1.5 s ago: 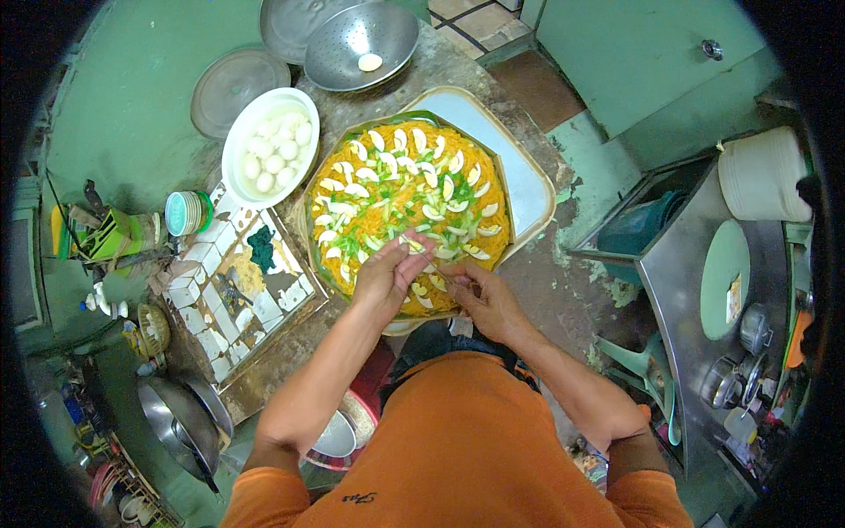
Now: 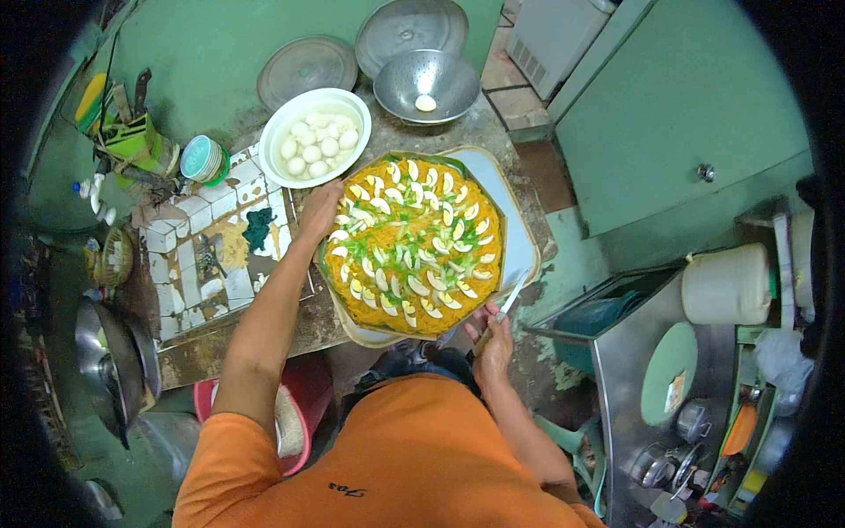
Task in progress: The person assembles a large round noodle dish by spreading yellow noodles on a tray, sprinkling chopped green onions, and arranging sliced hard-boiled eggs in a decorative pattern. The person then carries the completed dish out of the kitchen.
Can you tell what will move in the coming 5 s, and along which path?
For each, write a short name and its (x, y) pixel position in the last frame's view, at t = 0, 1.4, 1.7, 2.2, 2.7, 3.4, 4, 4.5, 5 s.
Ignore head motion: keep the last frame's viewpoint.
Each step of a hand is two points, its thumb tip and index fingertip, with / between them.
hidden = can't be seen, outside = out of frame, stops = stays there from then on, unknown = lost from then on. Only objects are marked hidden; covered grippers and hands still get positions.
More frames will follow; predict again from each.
small kitchen knife: (503, 309) (567, 269) (574, 233) (429, 240) (382, 259) (392, 339) (411, 337) (403, 311) (426, 309)
peeled hard-boiled egg piece: (425, 103) (416, 116) (445, 91) (403, 200) (359, 232) (368, 312) (388, 313) (378, 298) (399, 296)
left hand: (337, 185)/(338, 186) (423, 113)/(402, 109) (453, 100)/(444, 89) (410, 214)/(410, 178) (361, 240)/(366, 210) (371, 307)/(381, 290) (386, 309)/(395, 296) (379, 295)/(384, 284) (396, 291)/(402, 281)
right hand: (492, 318)/(488, 304) (559, 286)/(551, 284) (567, 252)/(555, 249) (434, 276)/(435, 265) (384, 283)/(391, 277) (413, 366)/(413, 340) (423, 355)/(419, 337) (412, 335)/(407, 323) (437, 328)/(432, 317)

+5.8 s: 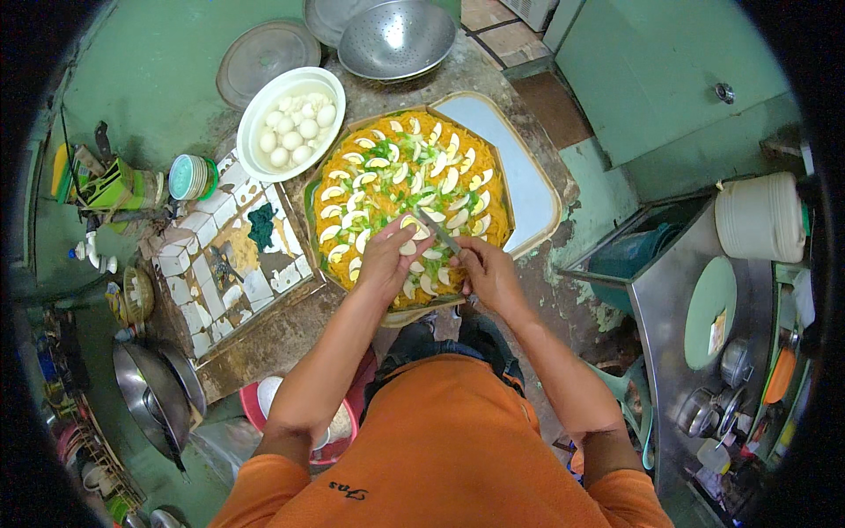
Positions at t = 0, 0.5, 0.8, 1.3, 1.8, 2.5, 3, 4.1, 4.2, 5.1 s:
small kitchen knife: (441, 235) (434, 269) (428, 271) (408, 258) (398, 266) (391, 251) (406, 245) (413, 220) (427, 211) (408, 260)
peeled hard-boiled egg piece: (413, 231) (402, 252) (395, 249) (385, 252) (372, 257) (371, 250) (383, 248) (377, 244) (344, 242) (380, 264)
left hand: (412, 227)/(416, 215) (398, 248)/(405, 237) (395, 245)/(400, 234) (383, 246)/(390, 234) (370, 251)/(377, 240) (372, 238)/(381, 229) (382, 232)/(392, 223) (374, 220)/(379, 207) (360, 227)/(361, 214) (377, 262)/(382, 243)
right hand: (463, 251)/(456, 245) (451, 285)/(448, 271) (438, 293)/(434, 281) (425, 291)/(418, 282) (409, 287)/(405, 279) (412, 285)/(405, 273) (428, 267)/(421, 260) (446, 231)/(434, 228) (457, 229)/(445, 222) (428, 281)/(418, 262)

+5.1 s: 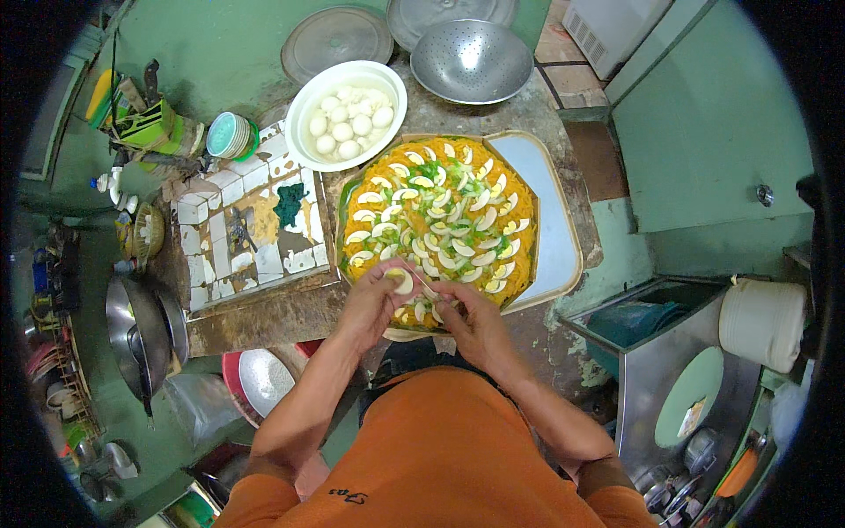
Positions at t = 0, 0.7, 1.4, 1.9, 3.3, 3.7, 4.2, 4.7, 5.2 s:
round tray of yellow noodles: (438, 232) (438, 232) (438, 232) (438, 232) (438, 232) (437, 236) (442, 223) (456, 260) (511, 282)
small kitchen knife: (428, 285) (414, 240) (424, 230) (427, 245) (510, 71) (500, 88) stops
peeled hard-boiled egg piece: (399, 280) (396, 226) (407, 210) (408, 229) hidden hidden hidden hidden hidden
left hand: (397, 278)/(406, 260) (392, 224)/(402, 212) (401, 207)/(409, 195) (403, 226)/(412, 215) (307, 218)/(303, 215) (348, 292)/(358, 291) (345, 227)/(351, 233) (369, 299)/(382, 296) (460, 321)/(485, 302)
right hand: (442, 310)/(437, 290) (429, 266)/(426, 257) (435, 252)/(426, 240) (438, 267)/(431, 256) (524, 93)/(523, 78) (536, 116)/(532, 108) (478, 344)/(469, 329) (469, 354)/(457, 329) (590, 327)/(582, 307)

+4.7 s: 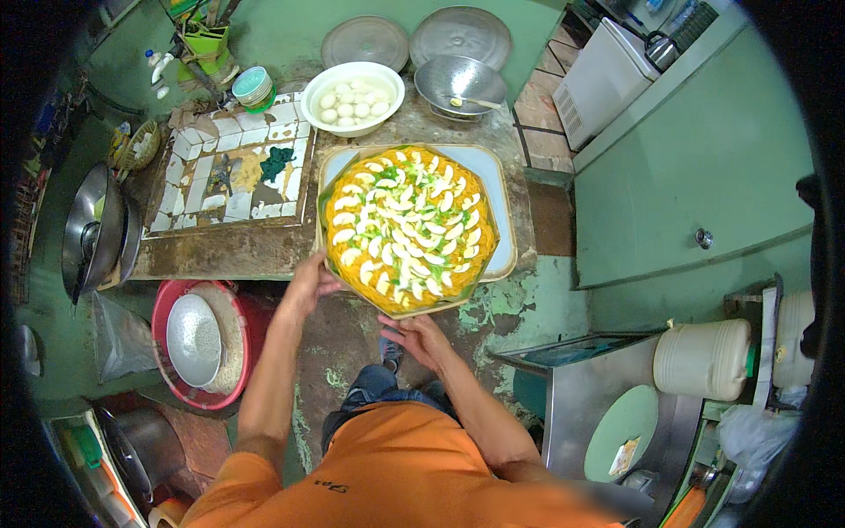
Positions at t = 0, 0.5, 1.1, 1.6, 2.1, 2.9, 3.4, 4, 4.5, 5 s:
round tray of yellow noodles: (408, 230) (451, 274) (476, 290) (471, 278) (468, 276) (496, 269) (484, 253) (489, 239) (536, 302) hidden
left hand: (323, 247)/(334, 255) (398, 297)/(424, 288) unknown
right hand: (402, 320)/(394, 300) (521, 323)/(514, 308) (548, 351)/(551, 325) (549, 336)/(547, 314) (544, 337)/(548, 316) (555, 347)/(563, 325) (557, 322)/(562, 298) (562, 298)/(562, 279) (567, 316)/(565, 282) (396, 463)/(393, 463)

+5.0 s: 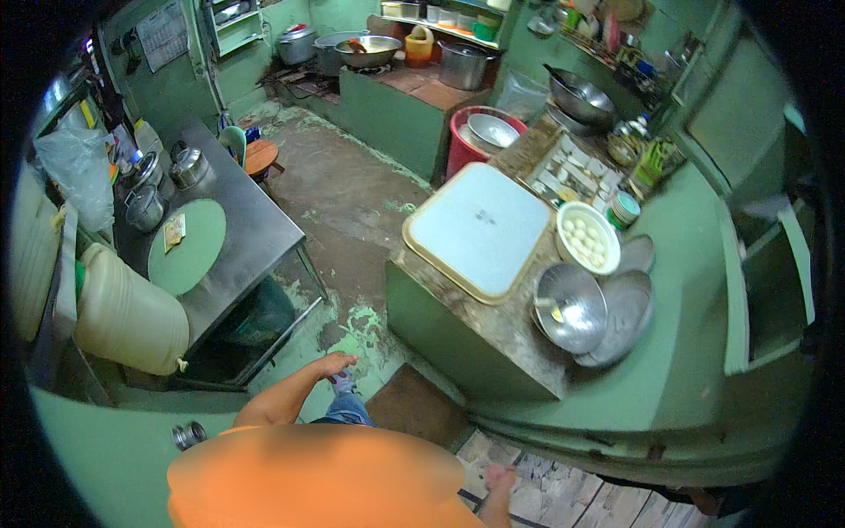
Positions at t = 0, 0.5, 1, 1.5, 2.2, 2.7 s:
left hand: (354, 358)/(351, 363) (410, 246)/(412, 257) (349, 172)/(348, 187) (363, 115)/(358, 127) (336, 165)/(335, 176) (397, 106)/(393, 113)
right hand: (507, 464)/(492, 463) (481, 271)/(474, 273) (422, 214)/(420, 219) (442, 204)/(440, 210) (469, 175)/(466, 180) (512, 155)/(510, 159)

